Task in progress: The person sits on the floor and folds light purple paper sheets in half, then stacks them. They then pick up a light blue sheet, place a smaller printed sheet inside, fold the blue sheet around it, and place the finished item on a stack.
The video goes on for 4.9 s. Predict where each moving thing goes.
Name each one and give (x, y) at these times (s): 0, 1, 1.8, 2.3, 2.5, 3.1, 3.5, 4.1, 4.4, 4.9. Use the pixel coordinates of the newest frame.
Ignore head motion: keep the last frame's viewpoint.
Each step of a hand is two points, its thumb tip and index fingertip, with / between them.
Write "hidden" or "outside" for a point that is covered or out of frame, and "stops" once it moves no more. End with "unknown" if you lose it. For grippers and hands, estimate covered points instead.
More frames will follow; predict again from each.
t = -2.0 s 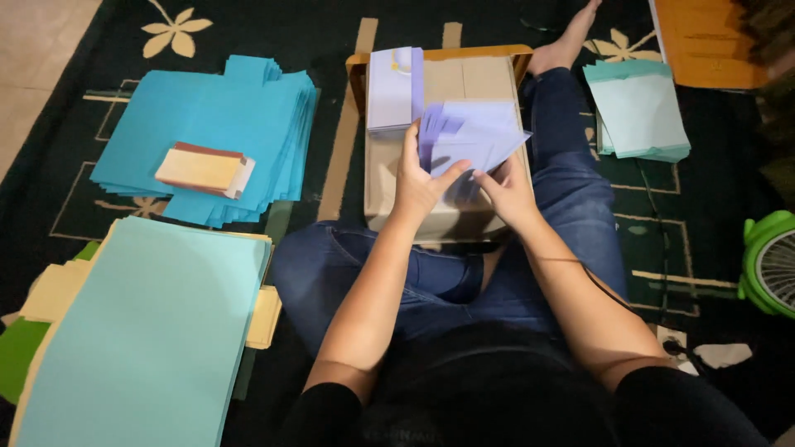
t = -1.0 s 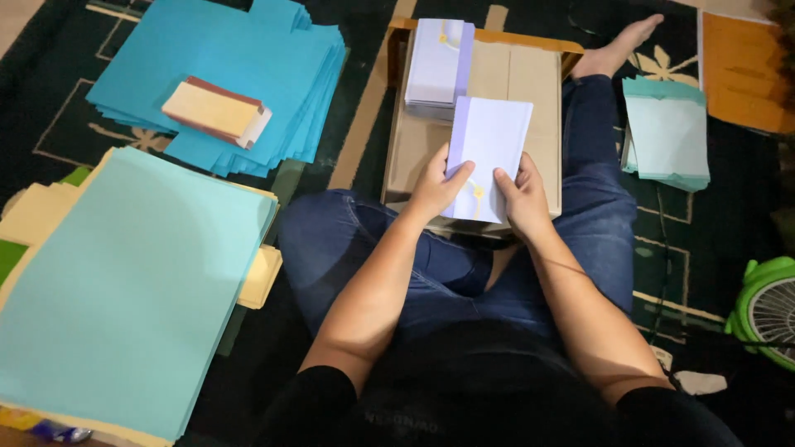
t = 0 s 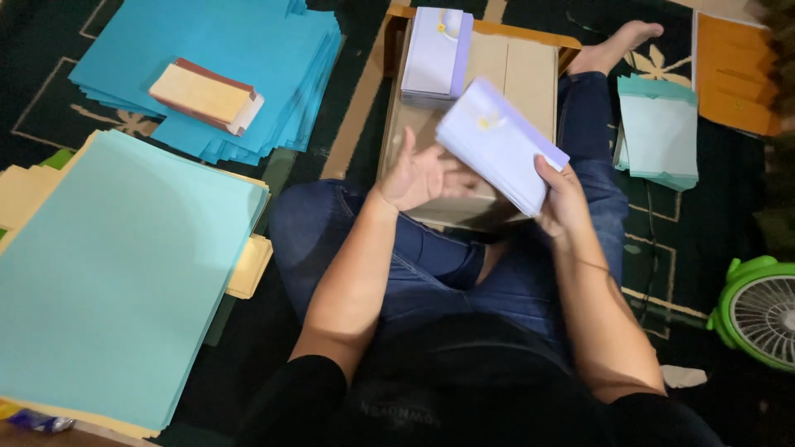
bunch of folded light purple papers: (499, 145) (433, 48) (447, 59) (496, 127) (497, 126) (473, 117) (495, 135) (497, 141) (487, 136) (499, 135)
left hand: (404, 123)/(471, 142) (419, 50)/(393, 35) (433, 70)/(388, 37) (490, 156)/(460, 109) (490, 159)/(462, 119) (453, 120)/(440, 115) (459, 148)/(444, 116) (474, 159)/(446, 115) (468, 161)/(447, 111) (459, 154)/(446, 103)
right hand: (533, 155)/(531, 149) (457, 62)/(476, 53) (448, 76)/(466, 53) (479, 156)/(500, 136) (475, 161)/(493, 135) (506, 131)/(518, 121) (515, 157)/(533, 133) (522, 165)/(549, 114) (505, 139)/(540, 81) (452, 158)/(455, 102)

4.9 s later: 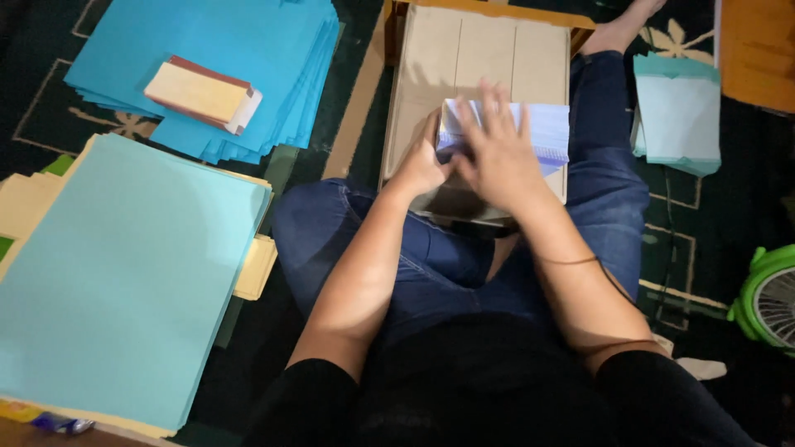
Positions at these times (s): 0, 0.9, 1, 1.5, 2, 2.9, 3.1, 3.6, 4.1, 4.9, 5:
bunch of folded light purple papers: (504, 134) (519, 123) (510, 128) (506, 129) (495, 137) (505, 141) (499, 143) (525, 120) (514, 124) (503, 128) (497, 130)
left hand: (463, 155)/(448, 101) (504, 159)/(460, 101) (502, 159)/(467, 123) (489, 167)/(462, 129) (487, 178)/(466, 138) (480, 155)/(484, 123) (484, 158)/(487, 124) (506, 151)/(484, 115) (507, 155)/(479, 128) stops
right hand: (455, 160)/(457, 102) (501, 142)/(529, 112) (495, 147)/(519, 123) (528, 137)/(551, 84) (501, 155)/(499, 108) (518, 159)/(534, 103) (520, 156)/(523, 117) (518, 158)/(543, 113) (489, 153)/(510, 129) (498, 152)/(506, 134) (493, 149)/(499, 136)

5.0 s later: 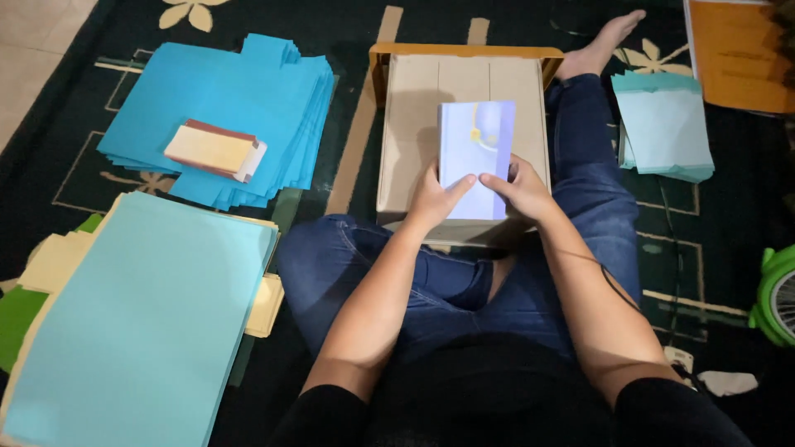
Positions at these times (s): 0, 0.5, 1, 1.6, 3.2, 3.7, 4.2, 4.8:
bunch of folded light purple papers: (476, 159) (474, 156) (441, 130) (373, 116) hidden hidden hidden (249, 100)
left hand: (483, 177)/(456, 162) (474, 174)/(432, 161) (433, 156)/(412, 144) (380, 143)/(351, 143) (233, 155)/(209, 158) (231, 156)/(206, 158) (231, 157)/(206, 162) (412, 121)/(393, 84)
right hand: (474, 177)/(480, 164) (471, 171)/(473, 165) (520, 175)/(480, 150) (392, 155)/(397, 148) unknown

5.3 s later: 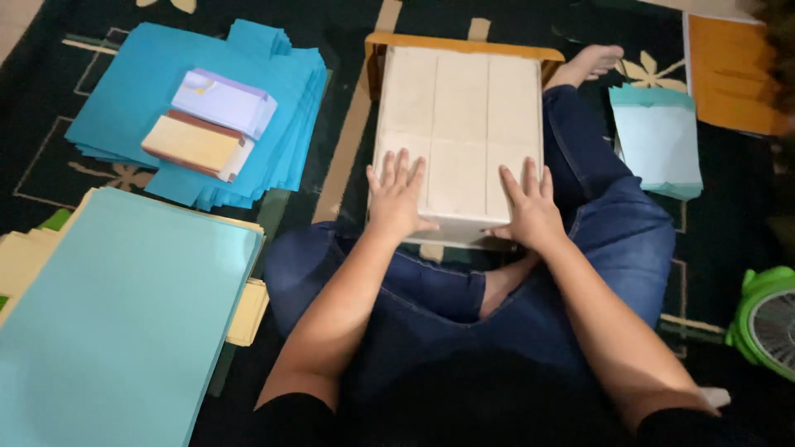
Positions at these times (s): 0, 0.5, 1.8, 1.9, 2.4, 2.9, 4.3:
beige box with wooden frame: (460, 139) (439, 99) (442, 92) (436, 89) (426, 84) (436, 112) (470, 133)
left hand: (435, 233)/(423, 162) (431, 183)/(417, 114) (424, 114)/(406, 96) (427, 123)/(406, 99) (414, 119)/(392, 96) (421, 132)/(401, 102) (509, 203)/(505, 171)
right hand: (491, 237)/(503, 168) (482, 184)/(492, 114) (481, 167)/(490, 100) (479, 167)/(488, 99) (483, 164)/(495, 97) (483, 170)/(498, 108) (639, 153)/(634, 164)

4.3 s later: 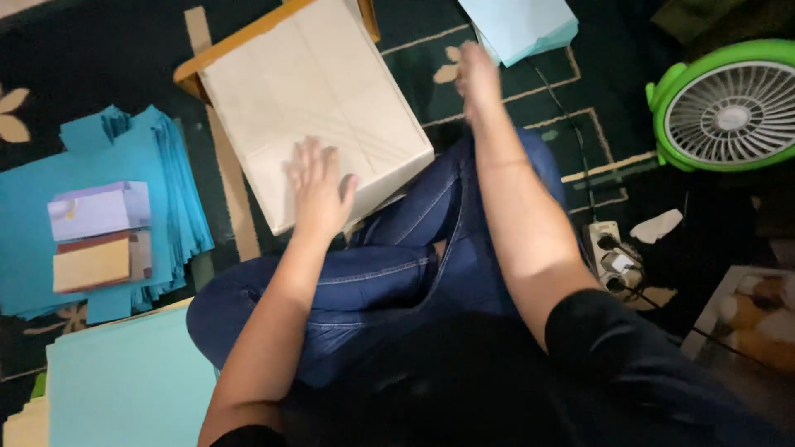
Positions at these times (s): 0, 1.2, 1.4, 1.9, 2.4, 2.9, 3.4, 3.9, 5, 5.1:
stack of light blue sheets with teal edges: (519, 25) (511, 2) outside outside (269, 110) (294, 104) (289, 113) (311, 116) (319, 141) (318, 139)
left hand: (354, 177)/(336, 149) (382, 130)/(377, 112) (381, 129)/(377, 112) (317, 108)/(333, 101) (134, 152)/(187, 134) (220, 149)/(194, 126) (206, 145)/(182, 133) (242, 161)/(215, 134) (299, 149)/(283, 127) (330, 156)/(321, 130)
right hand: (466, 44)/(469, 57) (506, 27)/(513, 23) (514, 6)/outside outside (357, 102)/(344, 82) (366, 95)/(362, 81) (365, 81)/(362, 46) (387, 92)/(384, 60) (361, 113)/(378, 97) (355, 116)/(373, 97)

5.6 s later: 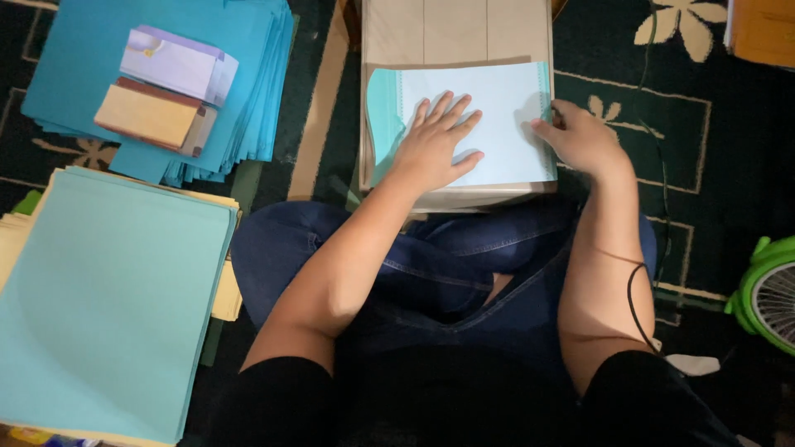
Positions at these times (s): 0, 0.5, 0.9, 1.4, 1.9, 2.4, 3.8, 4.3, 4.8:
folded sheet with white printed side: hidden (474, 124) (481, 108) (473, 107) (438, 122) (437, 127) (437, 127) (428, 135) (425, 135)
left hand: (482, 156)/(482, 115) (474, 146)/(473, 115) (476, 123)/(476, 122) (463, 101)/(464, 104) (415, 89)/(398, 49) (449, 121)/(446, 85) (429, 123)/(437, 77) (414, 121)/(433, 85) (401, 134)/(424, 105)
right hand: (530, 120)/(551, 109) (546, 120)/(552, 104) (517, 116)/(504, 105) (497, 121)/(494, 92) (469, 152)/(465, 121) (464, 110)/(460, 77) (461, 131)/(460, 152) (467, 133)/(467, 131) (442, 214)/(443, 149)

